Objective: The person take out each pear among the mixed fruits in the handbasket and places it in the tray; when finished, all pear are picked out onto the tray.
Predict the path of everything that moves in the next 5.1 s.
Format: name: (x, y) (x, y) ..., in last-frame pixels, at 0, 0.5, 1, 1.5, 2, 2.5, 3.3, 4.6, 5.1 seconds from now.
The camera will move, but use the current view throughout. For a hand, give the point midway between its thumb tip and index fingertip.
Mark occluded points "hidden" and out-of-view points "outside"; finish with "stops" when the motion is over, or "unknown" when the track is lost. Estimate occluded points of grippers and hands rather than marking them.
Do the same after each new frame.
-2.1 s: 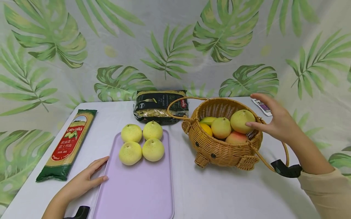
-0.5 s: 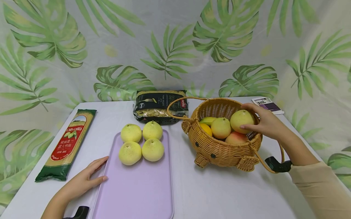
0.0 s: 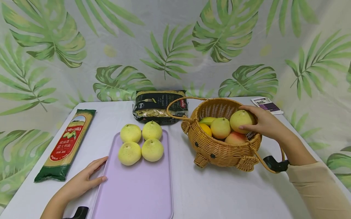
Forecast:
large yellow-green pear: (242, 122) (242, 121) (242, 115) (249, 119) (187, 159) (147, 182) (126, 181) (126, 178) (126, 178)
right hand: (240, 117) (241, 118) (243, 112) (248, 116) (187, 159) (145, 179) (125, 179) (205, 148) (243, 114)

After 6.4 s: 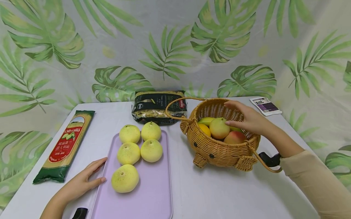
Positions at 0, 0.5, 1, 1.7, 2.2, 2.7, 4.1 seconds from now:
yellow-green pear: (219, 128) (219, 128) (219, 128) (219, 128) (219, 125) (224, 118) (161, 173)
right hand: (227, 114) (222, 115) (220, 118) (218, 123) (218, 120) (225, 112) (161, 167)

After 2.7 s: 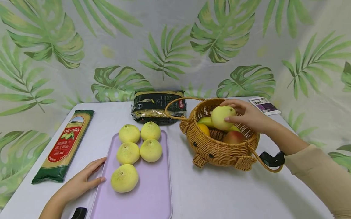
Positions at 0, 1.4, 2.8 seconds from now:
yellow-green pear: (224, 118) (161, 173) (150, 173)
right hand: (224, 112) (160, 167) (152, 169)

